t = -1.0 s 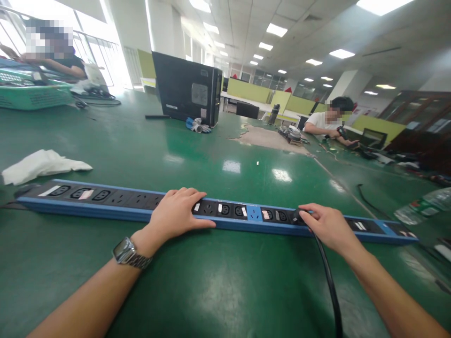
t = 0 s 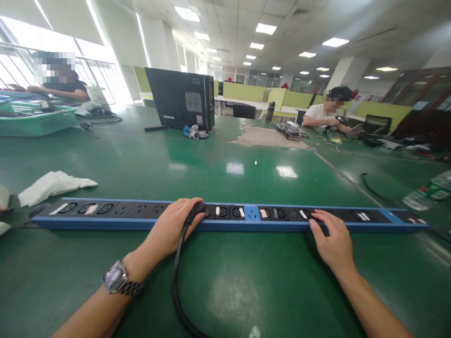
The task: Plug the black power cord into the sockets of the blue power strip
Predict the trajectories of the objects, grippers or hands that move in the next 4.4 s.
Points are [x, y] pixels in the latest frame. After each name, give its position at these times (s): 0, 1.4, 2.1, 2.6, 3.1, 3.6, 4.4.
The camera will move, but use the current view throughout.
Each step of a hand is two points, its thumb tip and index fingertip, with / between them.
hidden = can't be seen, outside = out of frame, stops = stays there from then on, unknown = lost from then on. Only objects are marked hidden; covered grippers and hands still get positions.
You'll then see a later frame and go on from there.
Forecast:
black power cord with plug: [175, 272] [274, 268] [312, 273] [171, 274] [242, 270] [302, 273] [293, 263]
left hand: [206, 214]/[205, 203] [279, 206]/[278, 195] [299, 204]/[298, 194] [209, 212]/[208, 202] [258, 211]/[257, 202] [299, 213]/[297, 204] [294, 192]/[291, 182]

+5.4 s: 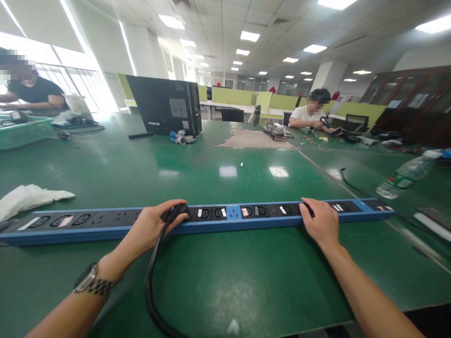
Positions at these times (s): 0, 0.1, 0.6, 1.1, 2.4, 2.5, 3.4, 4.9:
black power cord with plug: [149, 273] [150, 272] [162, 276] [236, 268] [306, 261] [303, 260] [161, 274] [238, 267]
left hand: [189, 213]/[188, 205] [189, 215]/[187, 206] [193, 212]/[190, 203] [238, 213]/[238, 202] [276, 210]/[278, 203] [279, 210]/[280, 203] [195, 211]/[195, 203] [241, 209]/[239, 200]

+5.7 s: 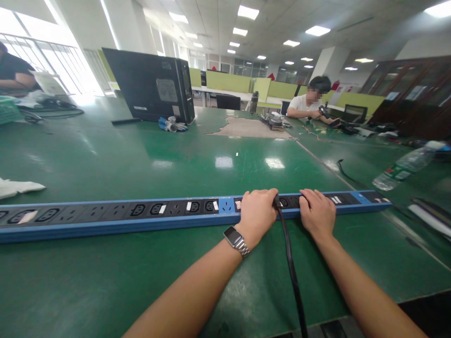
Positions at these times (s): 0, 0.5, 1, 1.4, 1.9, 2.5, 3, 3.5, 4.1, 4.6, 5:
black power cord with plug: [290, 263] [264, 250] [140, 284] [156, 270] [225, 265] [295, 261] [299, 259] [217, 255] [151, 285] [157, 276] [232, 265]
left hand: [276, 203]/[278, 197] [267, 179]/[261, 170] [179, 210]/[178, 200] [195, 194]/[191, 186] [235, 202]/[233, 192] [276, 204]/[274, 198] [272, 205]/[275, 199] [227, 179]/[221, 167] [178, 208]/[177, 197] [192, 201]/[189, 190] [228, 208]/[230, 198]

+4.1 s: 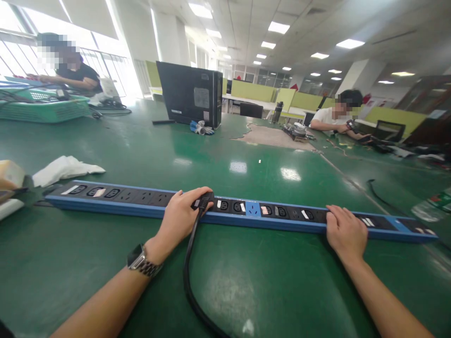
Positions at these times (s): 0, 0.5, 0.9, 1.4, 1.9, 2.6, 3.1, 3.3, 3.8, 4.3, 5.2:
black power cord with plug: [186, 268] [196, 260] [257, 265] [302, 266] [330, 274] [185, 262] [184, 254] [236, 259] [251, 261] [312, 273] [183, 260]
left hand: [211, 202]/[210, 193] [227, 198]/[224, 188] [254, 210]/[256, 201] [301, 207]/[295, 201] [302, 213]/[302, 205] [207, 202]/[203, 193] [216, 198]/[210, 188] [252, 203]/[249, 196] [265, 205]/[260, 197] [299, 210]/[297, 203] [213, 205]/[209, 197]

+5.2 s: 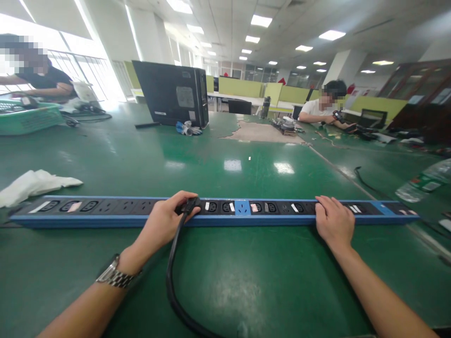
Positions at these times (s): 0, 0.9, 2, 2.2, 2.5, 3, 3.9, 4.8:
black power cord with plug: [170, 269] [236, 257] [166, 262] [166, 261] [176, 256] [268, 262] [278, 261] [295, 267]
left hand: [200, 208]/[196, 200] [263, 195]/[256, 188] [199, 206]/[194, 197] [198, 208]/[194, 199] [211, 201]/[205, 191] [245, 206]/[244, 200] [281, 204]/[277, 196] [294, 210]/[295, 203]

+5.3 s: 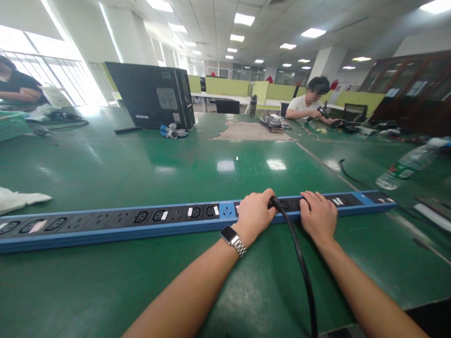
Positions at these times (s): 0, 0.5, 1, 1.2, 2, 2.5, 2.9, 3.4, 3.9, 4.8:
black power cord with plug: [302, 263] [131, 289] [144, 284] [149, 278] [217, 270] [221, 270] [259, 261] [301, 264] [303, 265] [147, 281]
left hand: [278, 204]/[277, 198] [168, 207]/[168, 200] [178, 216]/[174, 207] [185, 209]/[180, 200] [227, 204]/[224, 199] [231, 211]/[229, 205] [264, 196]/[259, 189] [275, 204]/[276, 197] [273, 208]/[276, 201] [183, 209]/[181, 199]

